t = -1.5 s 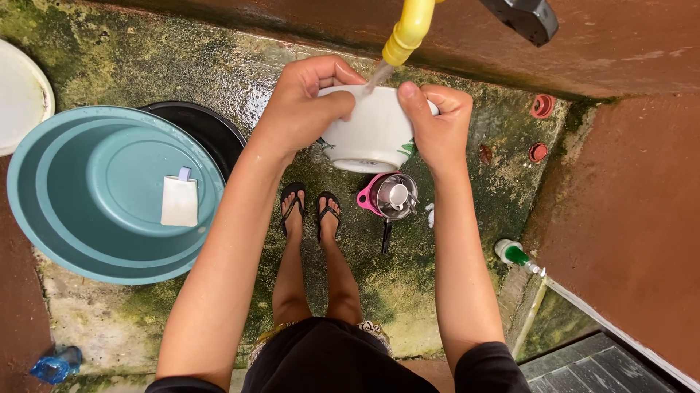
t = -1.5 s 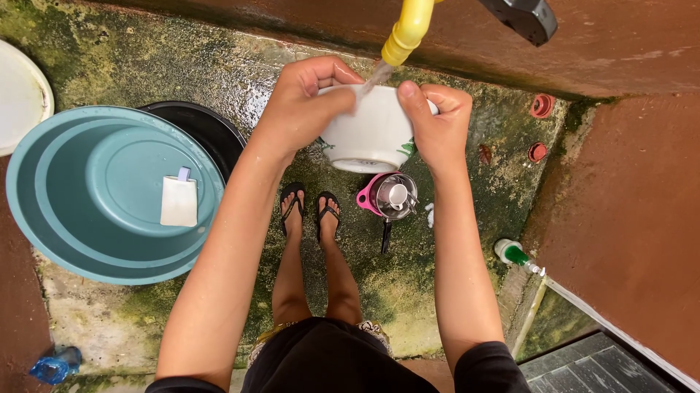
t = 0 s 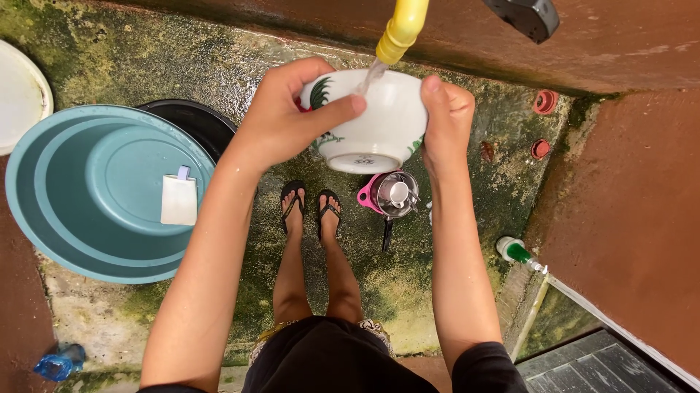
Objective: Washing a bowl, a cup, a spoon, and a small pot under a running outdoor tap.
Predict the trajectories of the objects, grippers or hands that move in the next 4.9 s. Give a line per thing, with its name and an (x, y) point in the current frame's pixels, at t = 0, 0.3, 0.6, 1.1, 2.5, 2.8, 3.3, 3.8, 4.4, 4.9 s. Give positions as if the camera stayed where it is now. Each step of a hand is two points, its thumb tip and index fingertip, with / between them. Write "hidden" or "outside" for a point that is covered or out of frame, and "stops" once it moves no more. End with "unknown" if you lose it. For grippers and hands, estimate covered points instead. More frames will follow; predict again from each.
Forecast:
white bowl with rooster pattern: (366, 120) (356, 119) (353, 122) (302, 103) (376, 83) (349, 72) (315, 82) (342, 133) (381, 98) (323, 97)
left hand: (358, 106)/(343, 103) (355, 115)/(337, 116) (354, 117)/(332, 115) (310, 93)/(305, 93) (340, 69)/(325, 34) (325, 78)/(282, 46) (242, 92)/(278, 75) (292, 104)/(275, 129) (335, 93)/(346, 92) (296, 134)/(272, 45)
right hand: (433, 81)/(416, 110) (382, 101)/(383, 95) (378, 104)/(377, 101) (297, 11)/(281, 19) (440, 91)/(410, 81) (419, 69)/(396, 54) (388, 69)/(353, 78) (382, 72)/(324, 94) (423, 91)/(446, 33) (338, 109)/(327, 96)

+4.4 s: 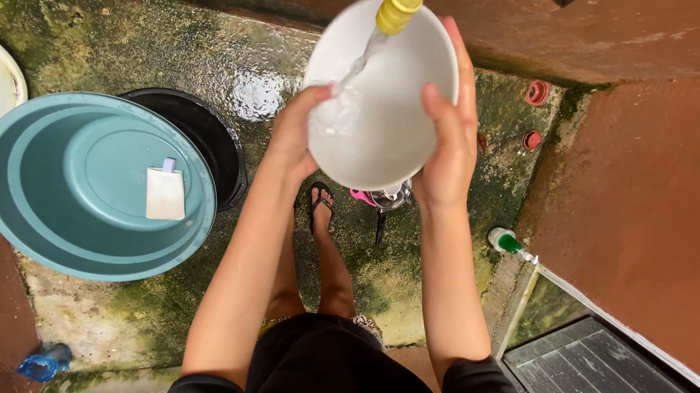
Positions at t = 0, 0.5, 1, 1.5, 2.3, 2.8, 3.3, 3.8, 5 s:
white bowl with rooster pattern: (380, 96) (318, 96) (383, 81) (315, 110) (354, 77) (400, 94) (435, 98) (410, 130) (347, 145)
left hand: (330, 90)/(342, 88) (290, 138)/(262, 44) (340, 98)/(345, 82) (281, 116)/(280, 99) (290, 74)/(287, 57) (330, 23)/(341, 53) (423, 56)/outside unknown
right hand: (426, 91)/(450, 26) (334, 106)/(323, 91) (431, 95)/(452, 55) (332, 16)/(307, 2) (385, 117)/(385, 101) (418, 146)/(450, 99) (442, 149)/(483, 117) (413, 162)/(445, 128) (380, 155)/(379, 146)

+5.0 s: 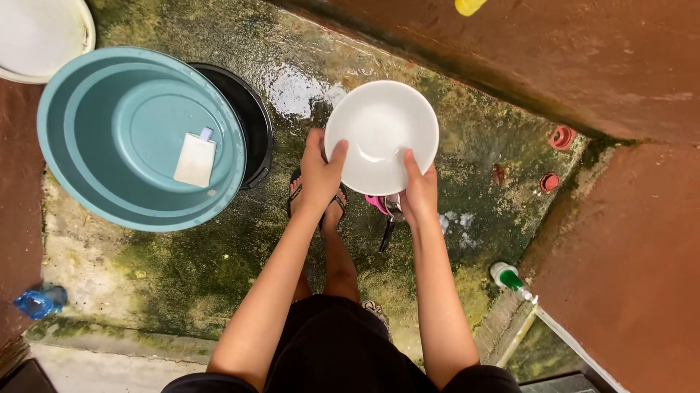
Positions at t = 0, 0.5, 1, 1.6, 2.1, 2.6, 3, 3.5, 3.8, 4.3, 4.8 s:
white bowl with rooster pattern: (382, 138) (384, 155) (394, 156) (209, 297) outside outside (296, 364) (283, 373) (279, 390) (279, 390) hidden
left hand: (344, 142)/(335, 140) (346, 173)/(344, 160) (352, 175)/(345, 150) (226, 319)/(224, 307) outside outside (308, 377)/(307, 375) (300, 381)/(298, 380) outside/(304, 385) outside outside/(397, 380)
right hand: (409, 153)/(409, 147) (403, 136)/(395, 129) (429, 141)/(411, 120) (234, 249)/(224, 250) outside/(214, 385) (307, 391)/(300, 385) (298, 343)/(291, 339) (283, 356)/(277, 352) (260, 376)/(263, 374) outside (574, 344)/(480, 355)

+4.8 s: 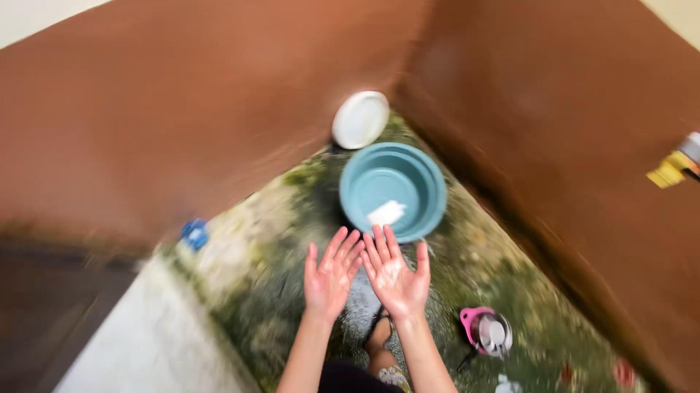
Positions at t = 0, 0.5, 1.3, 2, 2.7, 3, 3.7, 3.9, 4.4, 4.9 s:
white mug with pink print: (492, 332) (492, 332) (458, 326) (499, 326) (561, 240) (572, 223) (569, 222) (564, 222) (556, 241) (545, 252)
black tap lever with orange cap: (639, 237) (639, 237) (639, 237) (639, 237) (639, 237) (639, 237) (654, 245) (657, 243) (657, 243) (677, 224)
left hand: (309, 246)/(345, 231) (486, 298)/(495, 312) (454, 331)/(458, 329) (489, 328)/(487, 329) (552, 249)/(551, 250) (558, 239)/(560, 240) (555, 235)/(557, 235) (550, 237)/(549, 239) (549, 251)/(550, 253) (531, 253)/(529, 255)
right hand: (424, 245)/(386, 228) (532, 371)/(520, 340) (453, 341)/(451, 339) (498, 337)/(501, 341) (621, 258)/(636, 259) (680, 241)/outside (668, 239)/(670, 238) (611, 232)/(605, 229) (586, 242)/(584, 235) (677, 241)/(692, 236)

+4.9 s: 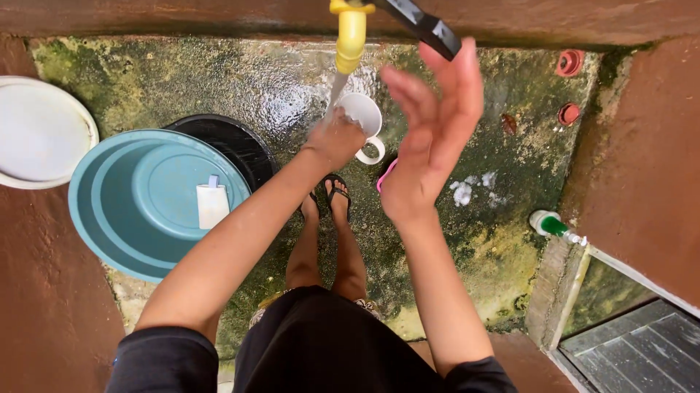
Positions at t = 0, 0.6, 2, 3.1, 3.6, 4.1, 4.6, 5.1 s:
white mug with pink print: (359, 120) (366, 114) (415, 78) (309, 90) (310, 84) (321, 76) (328, 90) (337, 103)
black tap lever with orange cap: (421, 22) (461, 23) outside stops
left hand: (347, 142)/(350, 140) (355, 135)/(359, 136) (396, 107)/(394, 110) (313, 137)/(315, 138) (312, 130)/(317, 125) (316, 117)/(323, 111) (338, 126)/(285, 52) (351, 129)/(319, 51)
right hand: (429, 122)/(453, 64) (484, 49)/(485, 14) (347, 159)/(345, 127) (310, 77)/(306, 105) (296, 111)/(290, 94) (341, 106)/(352, 93) (356, 105)/(359, 94) (378, 93)/(378, 103)

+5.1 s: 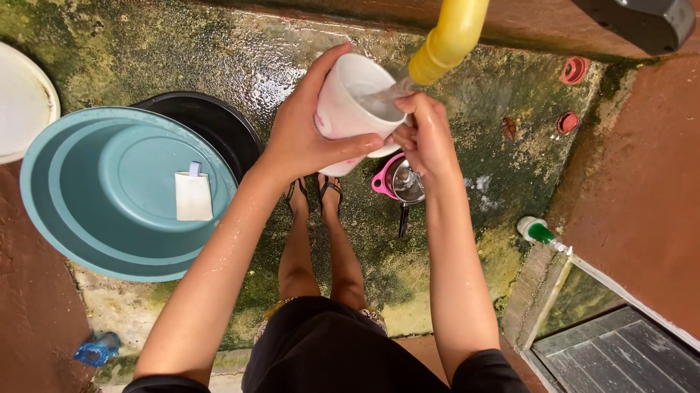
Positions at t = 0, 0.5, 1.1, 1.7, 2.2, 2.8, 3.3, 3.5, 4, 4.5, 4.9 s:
white mug with pink print: (357, 109) (345, 113) (343, 89) (356, 91) (355, 98) (372, 96) (373, 100) (367, 102) (345, 111) (351, 110) (368, 85)
left hand: (375, 146)/(343, 47) (325, 71)/(342, 71) (345, 69)/(320, 46) (327, 76)/(314, 43) (306, 68)/(325, 55) (357, 81)/(339, 37) (304, 60)/(324, 91) (270, 55)/(303, 95) (330, 71)/(364, 63) (297, 84)/(332, 79) (308, 82)/(316, 88)
right hand: (403, 98)/(401, 109) (403, 92)/(389, 73) (396, 61)/(390, 44) (390, 69)/(379, 53) (371, 75)/(386, 54) (391, 91)/(384, 67) (432, 76)/(401, 66) (426, 81)/(392, 63) (375, 104)/(397, 56) (372, 105)/(397, 53) (412, 75)/(378, 63)

